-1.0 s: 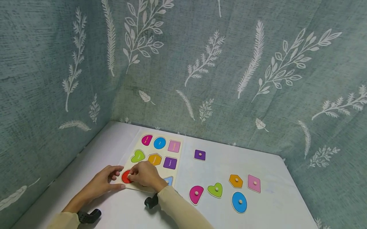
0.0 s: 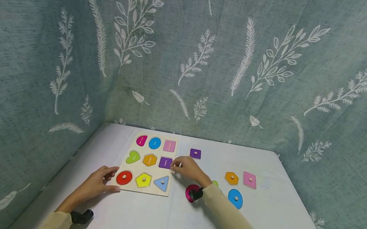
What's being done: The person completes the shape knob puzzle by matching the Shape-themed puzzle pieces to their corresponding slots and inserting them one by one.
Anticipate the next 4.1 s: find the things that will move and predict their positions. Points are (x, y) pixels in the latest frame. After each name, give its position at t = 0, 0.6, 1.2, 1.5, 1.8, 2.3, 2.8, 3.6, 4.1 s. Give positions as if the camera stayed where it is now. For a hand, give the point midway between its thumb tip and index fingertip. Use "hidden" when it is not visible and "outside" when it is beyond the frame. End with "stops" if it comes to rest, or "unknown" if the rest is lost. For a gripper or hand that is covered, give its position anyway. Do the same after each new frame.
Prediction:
right hand: (166, 167) (191, 161) (196, 158) (195, 157) (193, 155) (192, 151) (192, 151) (191, 153) (190, 154)

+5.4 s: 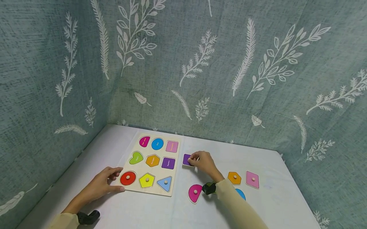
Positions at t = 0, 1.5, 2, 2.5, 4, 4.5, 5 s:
purple square puzzle piece: (189, 160) (172, 163) (169, 163) stops
right hand: (184, 160) (169, 162) (165, 162) (163, 162) (167, 160) (191, 158) (209, 165)

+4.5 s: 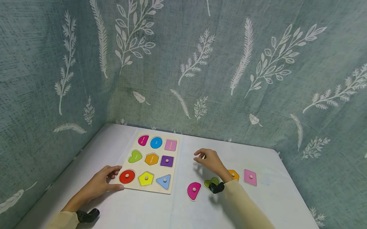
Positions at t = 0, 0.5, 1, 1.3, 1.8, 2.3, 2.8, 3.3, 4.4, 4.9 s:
orange hexagon puzzle piece: (233, 176) (233, 176) (233, 176) (232, 176) (232, 176) (232, 176) (232, 176) (230, 174) (217, 172) (208, 172)
right hand: (190, 157) (208, 163) (221, 170) (226, 174) (228, 177) (229, 175) (228, 175) (227, 173) (213, 172) (204, 172)

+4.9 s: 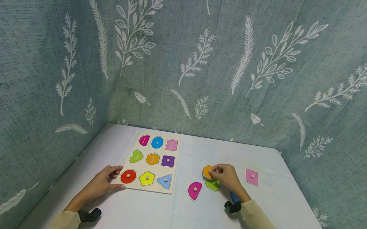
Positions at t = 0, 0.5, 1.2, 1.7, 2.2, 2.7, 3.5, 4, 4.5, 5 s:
orange hexagon puzzle piece: (209, 172) (201, 170) (192, 169) (185, 168) (175, 167) (166, 166) (154, 165) (150, 163) (149, 161) (151, 159)
right hand: (205, 172) (198, 170) (188, 169) (181, 168) (172, 166) (163, 166) (151, 165) (147, 163) (146, 161) (148, 159)

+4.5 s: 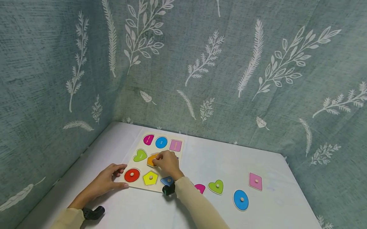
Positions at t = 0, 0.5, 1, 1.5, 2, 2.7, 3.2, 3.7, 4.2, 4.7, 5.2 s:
green heart puzzle piece: (216, 187) (216, 187) (216, 187) (216, 187) (216, 187) (216, 187) (217, 187) (217, 187) (218, 185) (217, 183) (213, 179)
right hand: (150, 160) (152, 158) (153, 159) (154, 159) (173, 160) (204, 172) (211, 183) (213, 186) (214, 184) (212, 181) (209, 179)

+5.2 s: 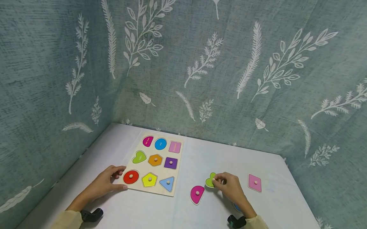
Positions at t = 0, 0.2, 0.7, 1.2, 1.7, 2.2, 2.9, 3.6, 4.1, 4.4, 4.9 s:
green heart puzzle piece: (212, 180) (211, 179) (206, 176) (199, 173) (192, 169) (185, 166) (173, 164) (161, 163) (151, 161) (147, 160) (141, 161)
right hand: (209, 180) (207, 178) (202, 176) (196, 174) (189, 168) (182, 166) (170, 163) (157, 162) (148, 160) (144, 160) (138, 160)

